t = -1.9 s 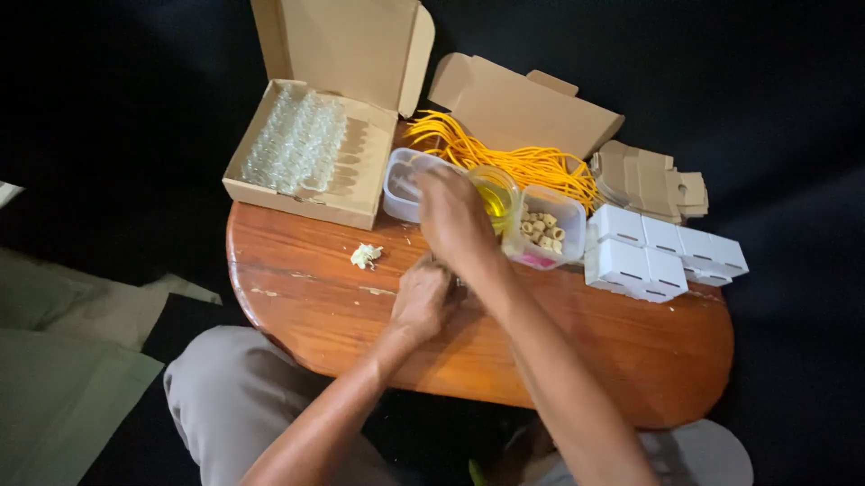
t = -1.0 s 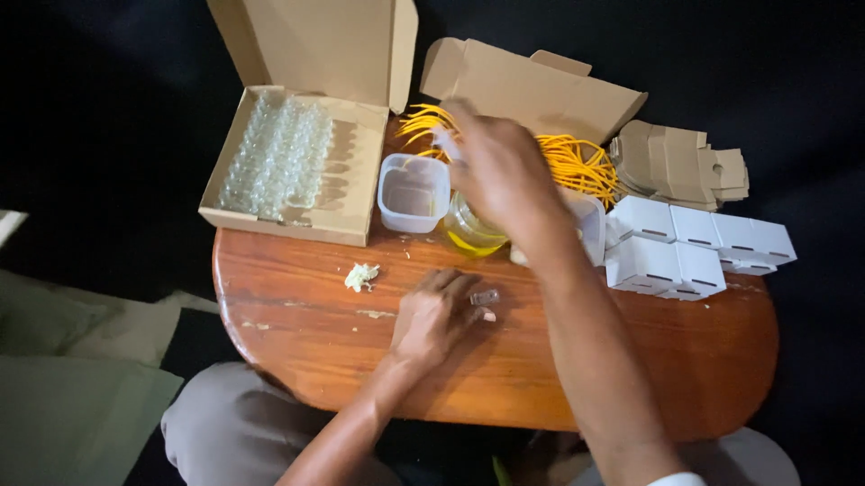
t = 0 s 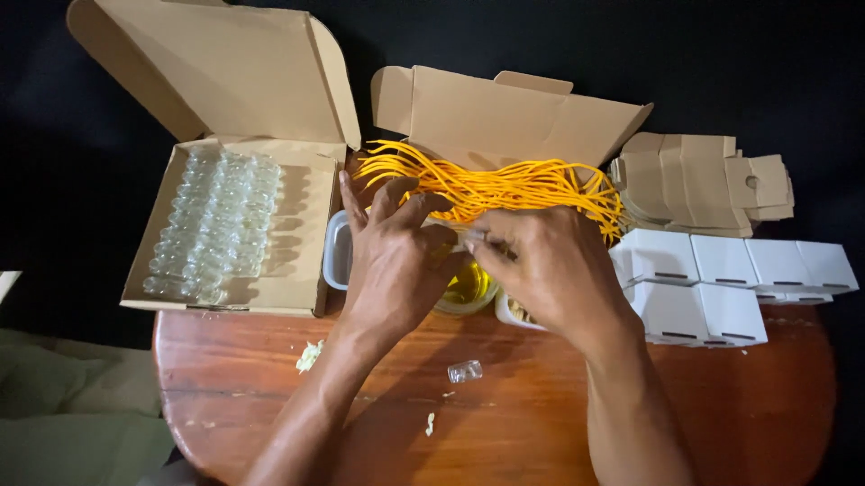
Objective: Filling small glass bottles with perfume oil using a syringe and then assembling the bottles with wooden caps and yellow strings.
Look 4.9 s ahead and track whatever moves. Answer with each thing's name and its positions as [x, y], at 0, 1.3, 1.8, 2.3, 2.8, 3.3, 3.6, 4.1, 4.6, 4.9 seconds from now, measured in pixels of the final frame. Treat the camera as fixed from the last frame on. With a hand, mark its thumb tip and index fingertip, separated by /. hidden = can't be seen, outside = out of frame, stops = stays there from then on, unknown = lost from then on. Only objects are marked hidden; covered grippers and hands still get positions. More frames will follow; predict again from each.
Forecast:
plastic syringe: [462, 235] [461, 248] [463, 248] [468, 245] [468, 245] [477, 241] [493, 232] [486, 207] [505, 238] [503, 251]
left hand: [463, 252]/[451, 244] [463, 257]/[459, 236] [463, 254]/[458, 236] [461, 256]/[459, 237] [456, 259]/[458, 243] [480, 266]/[467, 255] [468, 231]/[474, 231] [468, 252]/[470, 242] [442, 340]/[426, 306] [461, 381]/[443, 332]
right hand: [475, 242]/[462, 224] [476, 245]/[489, 247] [477, 244]/[485, 236] [488, 230]/[489, 230] [490, 225]/[490, 219] [509, 209]/[510, 209] [538, 204]/[528, 195] [475, 233]/[502, 151] [485, 256]/[553, 161] [497, 268]/[531, 191]

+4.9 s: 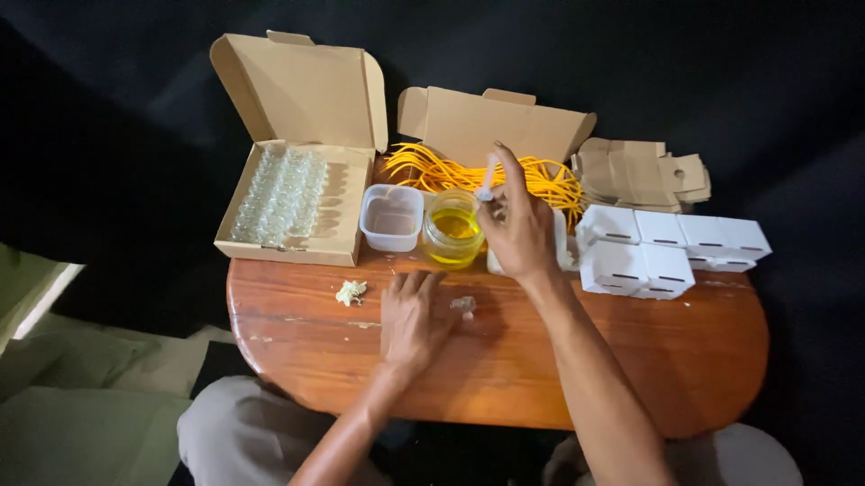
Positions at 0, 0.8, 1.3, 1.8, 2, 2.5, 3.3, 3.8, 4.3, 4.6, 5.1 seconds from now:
plastic syringe: [485, 192] [583, 300] [573, 301] [573, 300] [570, 299] [566, 297] stops
small glass bottle: [464, 305] [521, 334] stops
left hand: [460, 316]/[446, 276] [526, 348]/[523, 330] [518, 347]/[518, 332] [517, 347]/[518, 333] [517, 346]/[517, 333] [510, 345]/[514, 332] [510, 341]/[512, 328] [518, 343]/[517, 333] stops
right hand: [482, 207]/[501, 147] [575, 308]/[635, 263] [564, 309]/[632, 269] [564, 306]/[628, 266] [564, 306]/[625, 265] [560, 307]/[610, 261] [557, 303]/[606, 258] [555, 303]/[598, 258] stops

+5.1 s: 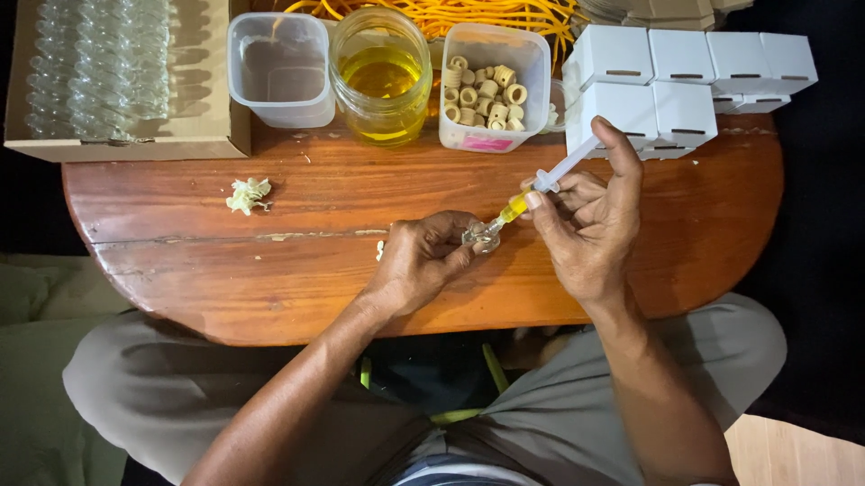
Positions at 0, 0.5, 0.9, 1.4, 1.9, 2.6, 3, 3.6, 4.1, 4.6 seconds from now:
right hand: [534, 194]/[596, 128] [534, 193]/[594, 129] [533, 193]/[591, 130] [534, 192]/[593, 132] [533, 191]/[589, 130] [532, 192]/[582, 136] [531, 193]/[580, 137] [531, 192]/[575, 136] stops

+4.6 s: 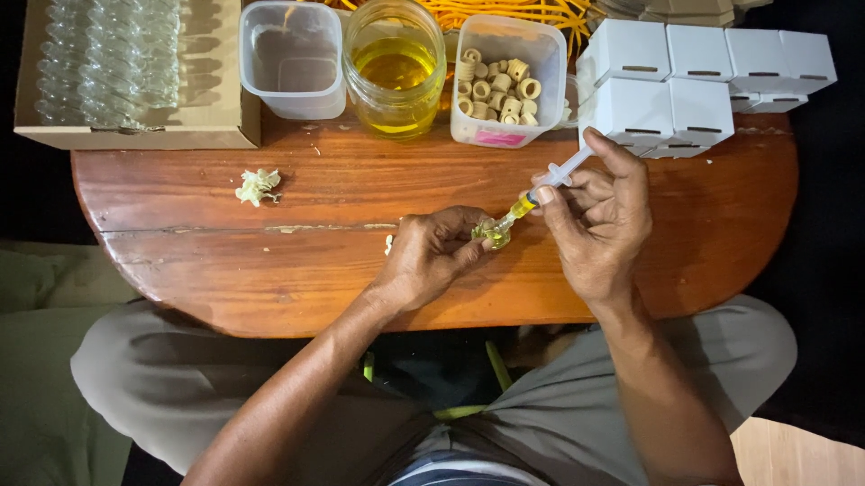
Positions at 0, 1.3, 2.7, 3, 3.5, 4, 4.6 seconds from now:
plastic syringe: [546, 185] [545, 186] [542, 187] [541, 189] [540, 189] [536, 196] [545, 204]
small glass bottle: [492, 235] [492, 235] [492, 235] [492, 235] [491, 234] [490, 228] [467, 214]
left hand: [493, 242]/[495, 231] [492, 242]/[494, 230] [493, 242]/[496, 228] [494, 241]/[494, 229] [493, 241]/[496, 229] [493, 241]/[496, 220] [486, 222]/[473, 202]
right hand: [544, 189]/[587, 136] [544, 188]/[581, 142] [543, 189]/[576, 146] [544, 187]/[574, 148] [543, 188]/[569, 154] [548, 198]/[576, 156] [554, 208]/[579, 169]

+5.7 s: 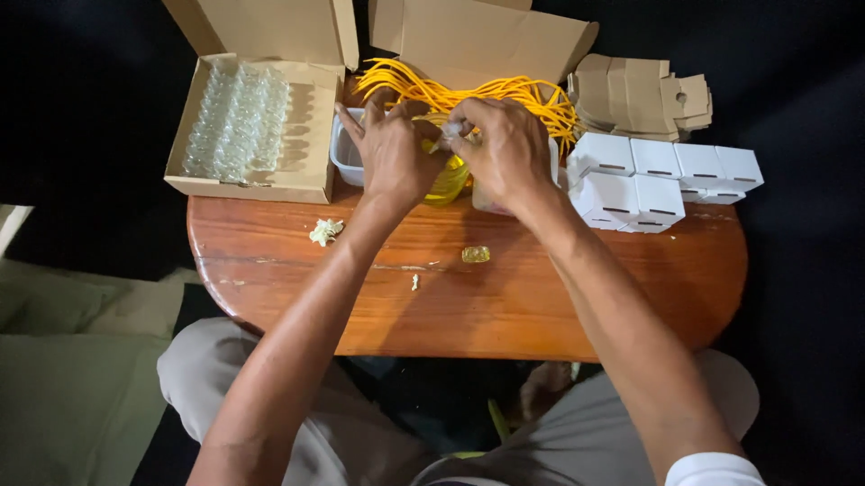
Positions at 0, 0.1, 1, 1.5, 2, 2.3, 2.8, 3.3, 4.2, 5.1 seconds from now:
plastic syringe: [447, 135] [442, 141] [449, 136] [457, 131] [460, 128] [486, 130] [553, 210] [539, 227] [535, 240] [528, 241]
small glass bottle: [476, 254] [476, 254] [476, 254] [476, 254] [476, 254] [476, 254] [476, 254] [476, 254] [495, 279] [493, 279]
left hand: [441, 148]/[435, 143] [435, 156]/[437, 138] [443, 153]/[426, 154] [435, 124]/[424, 143] [450, 148]/[445, 139] [468, 151]/[461, 138] [452, 284]/[452, 268] [454, 269]/[457, 240] [502, 286]/[495, 272] [500, 287]/[497, 271]
right hand: [454, 139]/[449, 128] [448, 132]/[450, 131] [457, 126]/[458, 129] [466, 110]/[473, 114] [487, 97]/[492, 109] [476, 130]/[500, 95] [544, 212]/[584, 162] [536, 232]/[562, 191] [534, 248]/[561, 205] [530, 247]/[553, 205]

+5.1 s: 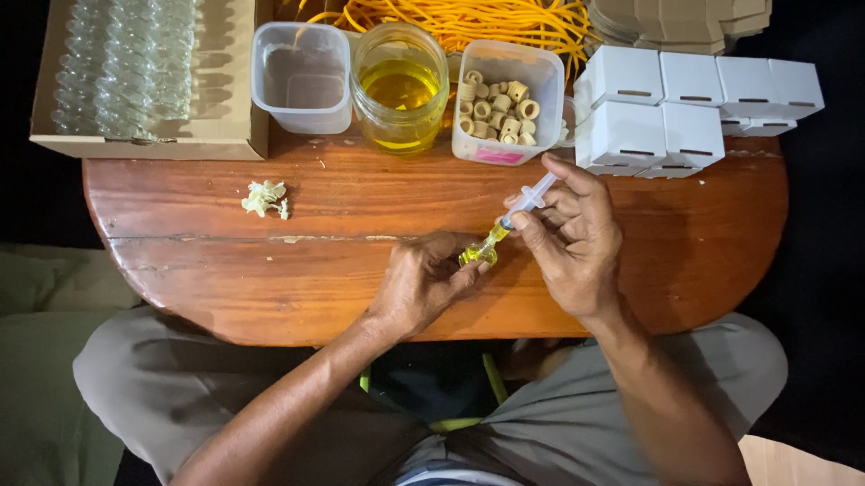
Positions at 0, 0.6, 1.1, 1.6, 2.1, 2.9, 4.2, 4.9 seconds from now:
plastic syringe: [520, 208] [524, 207] [523, 206] [520, 207] [517, 208] [512, 214] [456, 150] [278, 85]
small glass bottle: [477, 255] [477, 253] [477, 253] [475, 254] [475, 254] [475, 253] [458, 233] [453, 226]
left hand: [486, 264]/[482, 244] [489, 260]/[484, 244] [487, 262]/[483, 239] [486, 260]/[481, 239] [487, 260]/[482, 242] [483, 262]/[479, 241] [466, 241]/[460, 218] [442, 245]/[456, 214]
right hand: [523, 216]/[554, 158] [524, 214]/[558, 156] [524, 214]/[556, 156] [519, 215]/[550, 157] [519, 213]/[544, 161] [518, 214]/[536, 167] [455, 159]/[480, 115] [343, 30]/outside

